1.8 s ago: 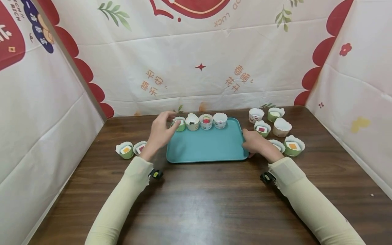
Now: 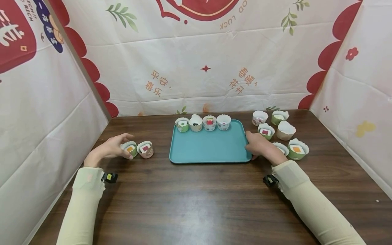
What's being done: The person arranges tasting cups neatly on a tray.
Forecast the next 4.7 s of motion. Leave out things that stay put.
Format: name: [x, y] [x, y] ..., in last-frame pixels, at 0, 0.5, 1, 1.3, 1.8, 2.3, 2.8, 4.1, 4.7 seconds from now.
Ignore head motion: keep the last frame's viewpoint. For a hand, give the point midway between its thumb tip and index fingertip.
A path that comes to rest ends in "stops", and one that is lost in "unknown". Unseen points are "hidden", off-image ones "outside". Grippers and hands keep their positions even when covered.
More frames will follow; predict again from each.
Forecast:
green paper cup with orange-centered sushi: [130, 150] [129, 149] [128, 145] [129, 139] [138, 131] [153, 128] [169, 127] [182, 134] [182, 134]
left hand: [140, 147] [138, 148] [136, 142] [137, 135] [146, 127] [162, 125] [179, 124] [190, 130] [190, 131]

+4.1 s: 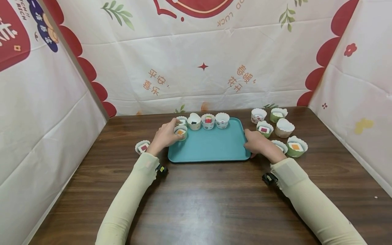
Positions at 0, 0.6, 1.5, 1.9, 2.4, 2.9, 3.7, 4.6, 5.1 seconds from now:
pink paper cup with red-centered sushi: [143, 148] [143, 148] [143, 148] [143, 148] [144, 149] [144, 149] [144, 142] [154, 132] [165, 124]
left hand: [189, 129] [189, 130] [168, 127] [155, 139] [153, 147] [151, 147] [154, 140] [164, 130] [175, 122]

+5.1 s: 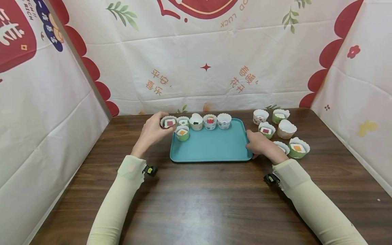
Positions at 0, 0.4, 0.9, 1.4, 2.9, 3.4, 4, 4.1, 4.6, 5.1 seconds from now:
pink paper cup with red-centered sushi: [168, 124] [179, 123] [192, 123] [196, 128] [197, 132] stops
left hand: [178, 122] [186, 120] [199, 122] [204, 126] [204, 128] [203, 128] [184, 125] [181, 127] [180, 137] [180, 137]

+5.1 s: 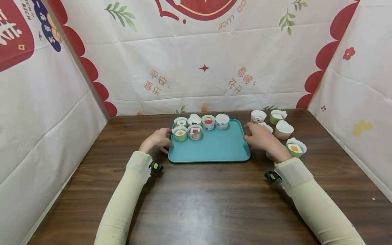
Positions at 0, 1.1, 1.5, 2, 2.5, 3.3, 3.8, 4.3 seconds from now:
green paper cup with orange-centered sushi: [296, 148] [296, 148] [296, 148] [295, 149] [294, 148] [298, 144] [290, 134] [275, 128]
right hand: [250, 131] [305, 133] [305, 142] [299, 146] [300, 149] [304, 142] [296, 134] [279, 127]

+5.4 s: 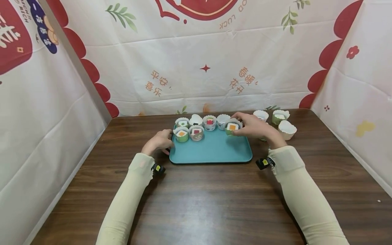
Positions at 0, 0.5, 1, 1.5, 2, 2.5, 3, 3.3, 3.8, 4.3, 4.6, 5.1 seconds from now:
green paper cup with orange-centered sushi: [233, 127] [220, 128] [212, 132] stops
right hand: [237, 126] [225, 126] [218, 129] [218, 129] [217, 128] [217, 129] [218, 128] [220, 127] [231, 125] [258, 125] [271, 131] [278, 141]

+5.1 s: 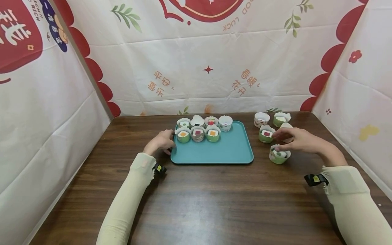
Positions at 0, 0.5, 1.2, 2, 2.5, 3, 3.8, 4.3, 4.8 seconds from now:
green paper cup with green-centered sushi: [279, 154] [279, 154] [280, 156] [280, 156] [281, 153] [281, 152] [280, 148] [280, 144] [279, 140]
right hand: [280, 143] [281, 150] [284, 157] [283, 157] [285, 153] [285, 151] [284, 147] [283, 143] [282, 139]

